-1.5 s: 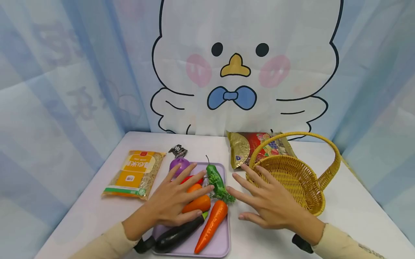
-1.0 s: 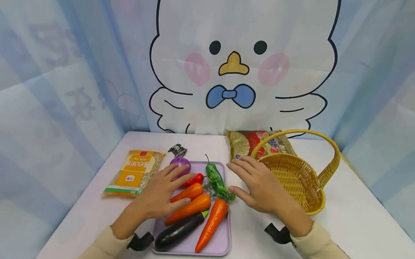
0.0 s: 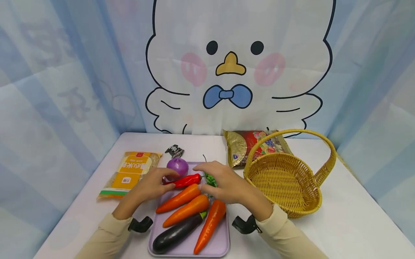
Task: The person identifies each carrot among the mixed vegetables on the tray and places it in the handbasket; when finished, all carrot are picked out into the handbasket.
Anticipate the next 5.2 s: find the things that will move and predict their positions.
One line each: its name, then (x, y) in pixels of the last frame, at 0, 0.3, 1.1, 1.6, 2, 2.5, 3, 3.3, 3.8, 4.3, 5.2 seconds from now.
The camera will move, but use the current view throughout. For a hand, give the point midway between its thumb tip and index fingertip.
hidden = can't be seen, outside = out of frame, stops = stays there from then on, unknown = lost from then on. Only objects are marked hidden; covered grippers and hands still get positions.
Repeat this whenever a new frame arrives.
orange carrot with green leaves: (181, 198) (181, 198) (180, 199) (180, 200) (180, 201) (180, 197) (184, 192) (186, 187) (195, 173) (216, 171) (253, 170)
right hand: (197, 178) (192, 183) (190, 191) (188, 194) (188, 195) (189, 193) (193, 188) (196, 184) (207, 173) (228, 170) (261, 168)

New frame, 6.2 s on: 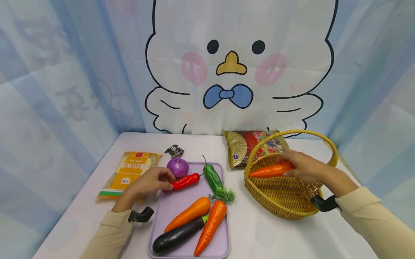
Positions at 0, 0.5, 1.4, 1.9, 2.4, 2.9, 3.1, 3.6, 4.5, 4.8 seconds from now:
orange carrot with green leaves: (274, 170) (269, 171) (265, 174) (269, 176) stops
left hand: (176, 182) (167, 167) stops
right hand: (279, 169) (276, 170) (273, 166) (267, 165) (263, 174) (247, 178) (237, 182) (217, 191) (201, 202) (199, 204)

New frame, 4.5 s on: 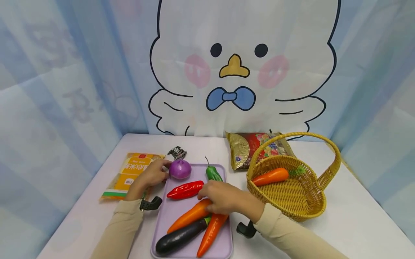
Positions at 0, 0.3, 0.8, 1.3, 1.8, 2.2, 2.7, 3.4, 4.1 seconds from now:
orange carrot with green leaves: (192, 215) (191, 214) (189, 210) (189, 210) (190, 204) (194, 197) (209, 187) (234, 181) (263, 177)
right hand: (204, 203) (202, 205) (201, 203) (201, 203) (202, 197) (207, 190) (221, 181) (246, 177) (275, 175)

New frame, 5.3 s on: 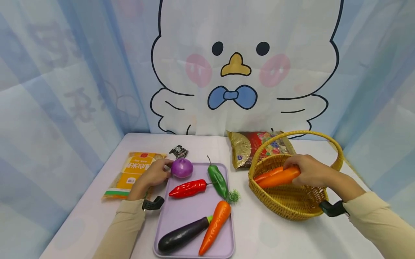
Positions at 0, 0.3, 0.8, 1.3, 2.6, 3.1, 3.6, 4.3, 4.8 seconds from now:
right hand: (288, 175) (285, 177) (286, 179) (286, 178) (282, 172) (270, 173) (260, 184) (238, 196) (228, 206)

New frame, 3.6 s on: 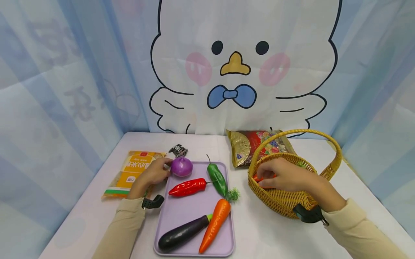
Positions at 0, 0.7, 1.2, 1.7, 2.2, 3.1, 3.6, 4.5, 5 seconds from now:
orange carrot with green leaves: (216, 224) (216, 224) (216, 224) (215, 225) (213, 226) (218, 209) (243, 188) (285, 180) (285, 186)
right hand: (259, 182) (238, 194) (227, 205) (223, 209) (223, 214) (230, 202) (255, 187) (296, 183) (296, 189)

